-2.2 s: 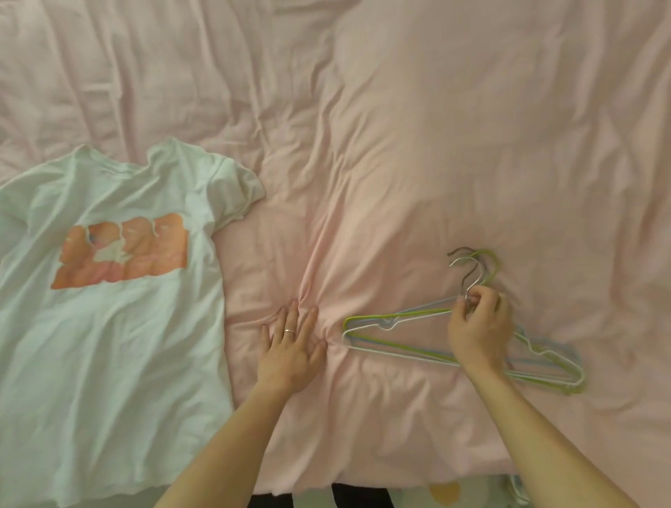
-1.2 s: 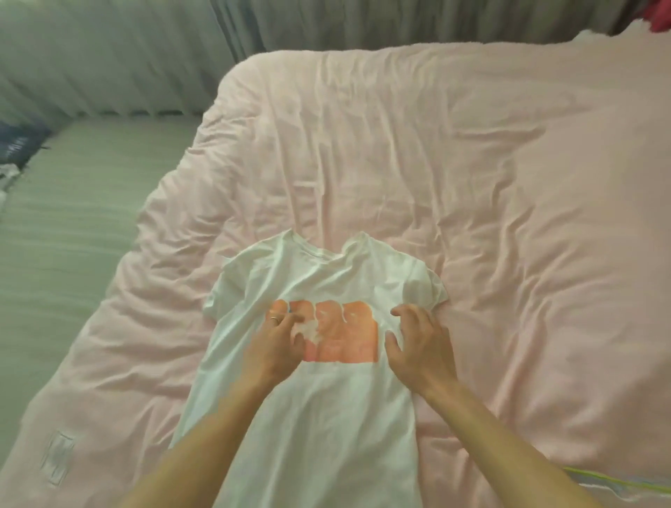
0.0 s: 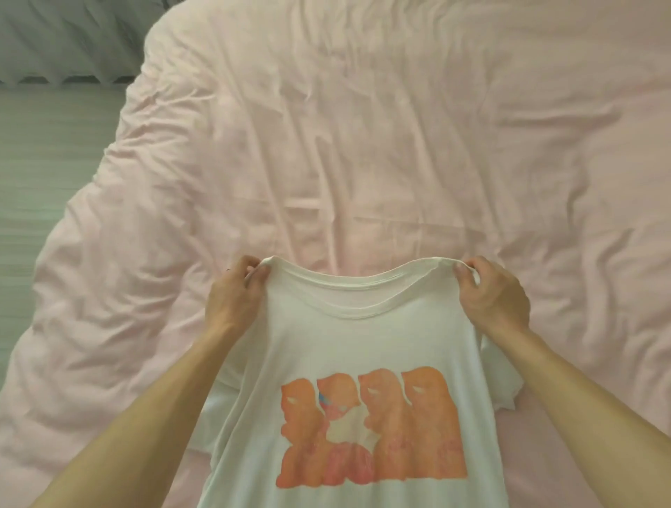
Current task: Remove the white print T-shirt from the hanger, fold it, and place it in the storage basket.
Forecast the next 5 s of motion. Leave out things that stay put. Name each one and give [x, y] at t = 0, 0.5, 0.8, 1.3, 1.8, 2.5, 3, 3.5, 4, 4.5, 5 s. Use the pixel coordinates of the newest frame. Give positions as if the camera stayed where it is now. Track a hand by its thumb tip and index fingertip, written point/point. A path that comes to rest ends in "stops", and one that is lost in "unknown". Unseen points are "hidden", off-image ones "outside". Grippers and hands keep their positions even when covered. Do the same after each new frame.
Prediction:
white T-shirt with orange print: [356, 456] [358, 452] [363, 471] [325, 479] [303, 476] [289, 474] [270, 474] [260, 480] outside outside [317, 493]
left hand: [265, 264]/[264, 269] [277, 264]/[273, 266] [214, 304]/[216, 314] [201, 402]/[198, 413] [141, 402]/[139, 386] [110, 371]/[110, 375] [116, 400]/[117, 383] [103, 404]/[103, 400] [132, 438]/[131, 421] [214, 424]/[203, 399] [197, 403]/[191, 420]
right hand: [463, 263]/[465, 272] [456, 279]/[461, 281] [379, 306]/[380, 287] [200, 361]/[204, 319] [167, 361]/[211, 341] [163, 307]/[184, 293] [136, 330]/[141, 315] [115, 339]/[103, 315] [212, 353]/[176, 362] [308, 374]/[309, 350] [209, 306]/[222, 306]

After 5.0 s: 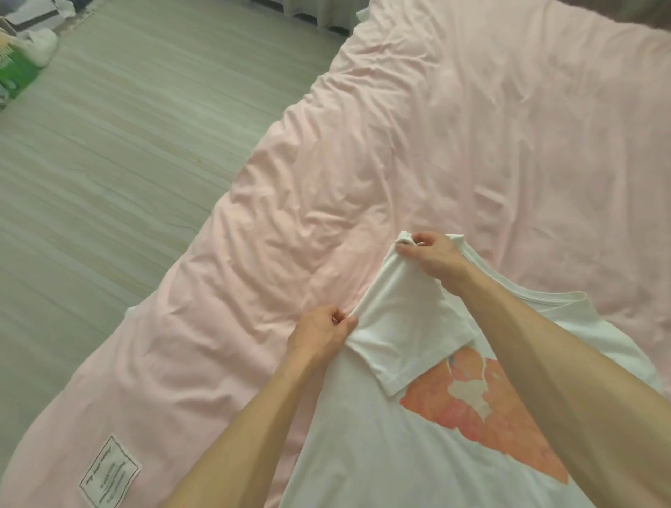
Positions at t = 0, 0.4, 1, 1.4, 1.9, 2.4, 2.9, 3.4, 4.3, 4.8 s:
white T-shirt with orange print: [440, 435] [436, 431] [447, 436] [448, 443] [457, 444] [491, 468] [522, 470] [527, 470] [513, 493] outside
left hand: [354, 316]/[343, 327] [352, 330]/[341, 338] [418, 294]/[416, 256] [429, 316]/[434, 280] [528, 402]/[528, 360] [608, 402]/[575, 361] [665, 423]/[656, 374] [661, 418]/[647, 372] [609, 495]/[602, 448] outside
right hand: [396, 245]/[399, 250] [390, 245]/[400, 258] [443, 309]/[449, 316] [429, 345]/[439, 319] [650, 450]/outside outside outside outside outside outside

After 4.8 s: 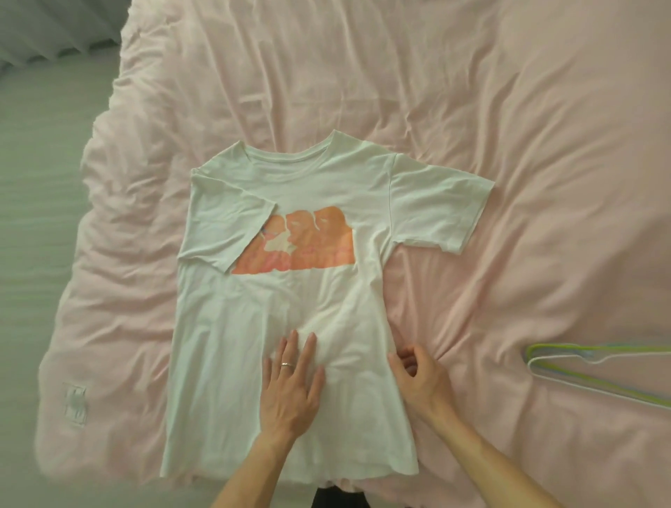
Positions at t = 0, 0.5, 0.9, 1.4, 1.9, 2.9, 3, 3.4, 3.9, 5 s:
white T-shirt with orange print: [288, 309] [283, 325] [279, 333] [266, 357] [266, 359] [271, 348] [271, 345] [265, 350] [287, 294] [281, 284]
left hand: [318, 368]/[310, 334] [200, 479]/[186, 429] [178, 456]/[182, 442] [139, 467]/[139, 475] [153, 476]/[147, 473] [225, 441]/[212, 403] [216, 440]/[212, 402] [280, 342]/[277, 300] [393, 227]/[381, 196] [317, 219]/[316, 223]
right hand: [389, 353]/[398, 361] [395, 485]/[416, 457] [394, 471]/[403, 474] [410, 507]/outside [406, 505]/[418, 490] [315, 465]/[322, 410] [325, 464]/[326, 405] [373, 329]/[408, 298] [461, 198]/[462, 216] [345, 254]/[348, 272]

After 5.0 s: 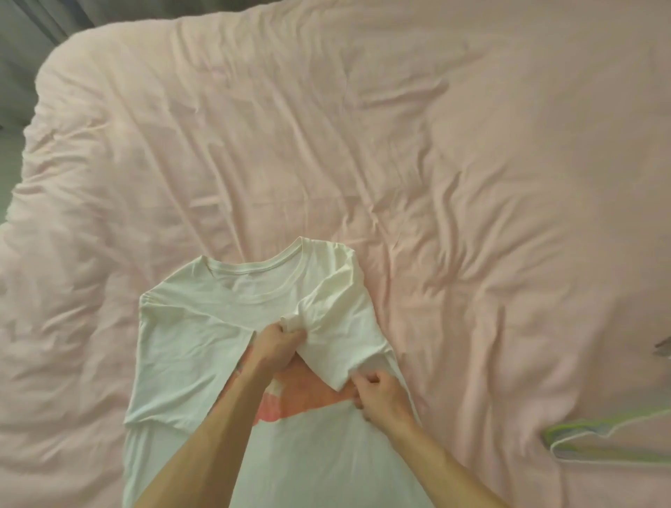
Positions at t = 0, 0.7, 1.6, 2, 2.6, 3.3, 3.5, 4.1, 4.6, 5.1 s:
white T-shirt with orange print: [273, 419] [276, 422] [272, 425] [282, 424] [284, 409] [277, 414] [271, 429] outside outside outside
left hand: [306, 333]/[305, 337] [355, 262]/[344, 270] [335, 339]/[316, 304] [321, 349]/[308, 318] [193, 311]/[179, 281] [164, 309]/[189, 286] [147, 328]/[177, 304] outside outside outside
right hand: [348, 372]/[352, 390] [379, 341]/[371, 345] [355, 330]/[364, 303] [345, 316]/[361, 285] [333, 269]/[333, 241] [335, 284]/[326, 268] [348, 297]/[334, 287] outside outside outside

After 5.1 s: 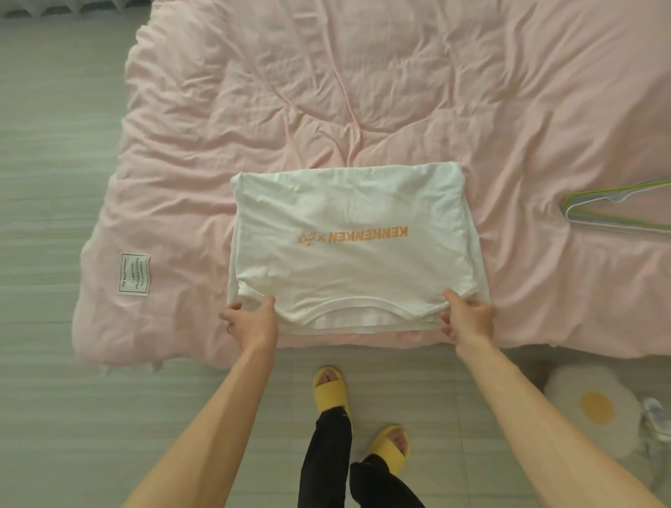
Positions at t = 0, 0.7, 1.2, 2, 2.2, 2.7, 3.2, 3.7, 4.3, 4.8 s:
white T-shirt with orange print: [356, 249] [354, 249] [356, 255] [355, 260] [356, 259] [355, 246] [358, 250] [352, 195] [350, 205] [350, 205]
left hand: [270, 297]/[246, 305] [245, 300]/[246, 299] [243, 315]/[241, 316] [246, 248]/[235, 254] [242, 196]/[240, 209] [225, 170]/[234, 185] [252, 178]/[253, 185] [234, 118]/[233, 119] [320, 239]/[306, 213] [292, 234]/[273, 212]
right hand: [441, 288]/[454, 304] [465, 290]/[467, 295] [466, 305]/[467, 308] [445, 251]/[469, 247] [442, 194]/[461, 199] [472, 159]/[468, 173] [457, 163]/[458, 181] [468, 100]/[462, 112] [395, 258]/[410, 232] [404, 234]/[416, 204]

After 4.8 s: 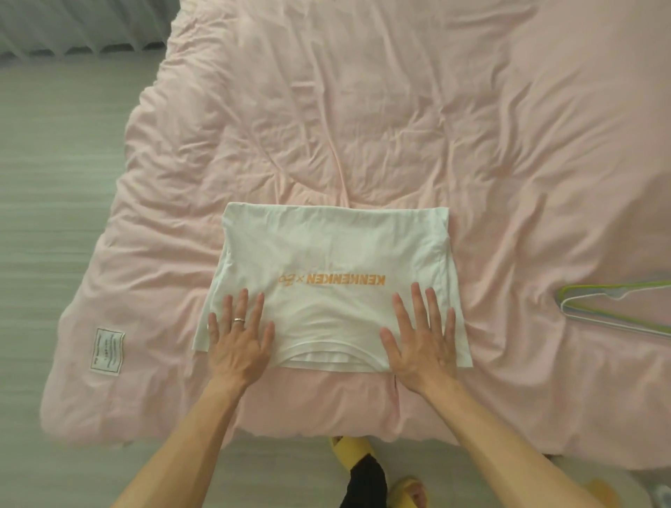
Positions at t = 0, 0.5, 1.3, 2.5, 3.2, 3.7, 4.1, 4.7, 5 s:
white T-shirt with orange print: [335, 285] [335, 285] [343, 276] [350, 277] [306, 286] [307, 290] [318, 281] [318, 275] [303, 277]
left hand: [269, 322]/[253, 293] [262, 339]/[224, 337] [431, 336]/[419, 363] [453, 366]/[457, 348] [368, 302]/[356, 317] [326, 306]/[349, 336] [398, 330]/[371, 322] [360, 298]/[354, 306] [271, 301]/[290, 324]
right hand: [385, 328]/[400, 294] [427, 290]/[447, 278] [426, 218]/[429, 220] [462, 218]/[464, 215] [339, 208]/[327, 212] [367, 214]/[363, 214] [410, 213]/[405, 213] [402, 202]/[403, 198] [317, 186]/[325, 189]

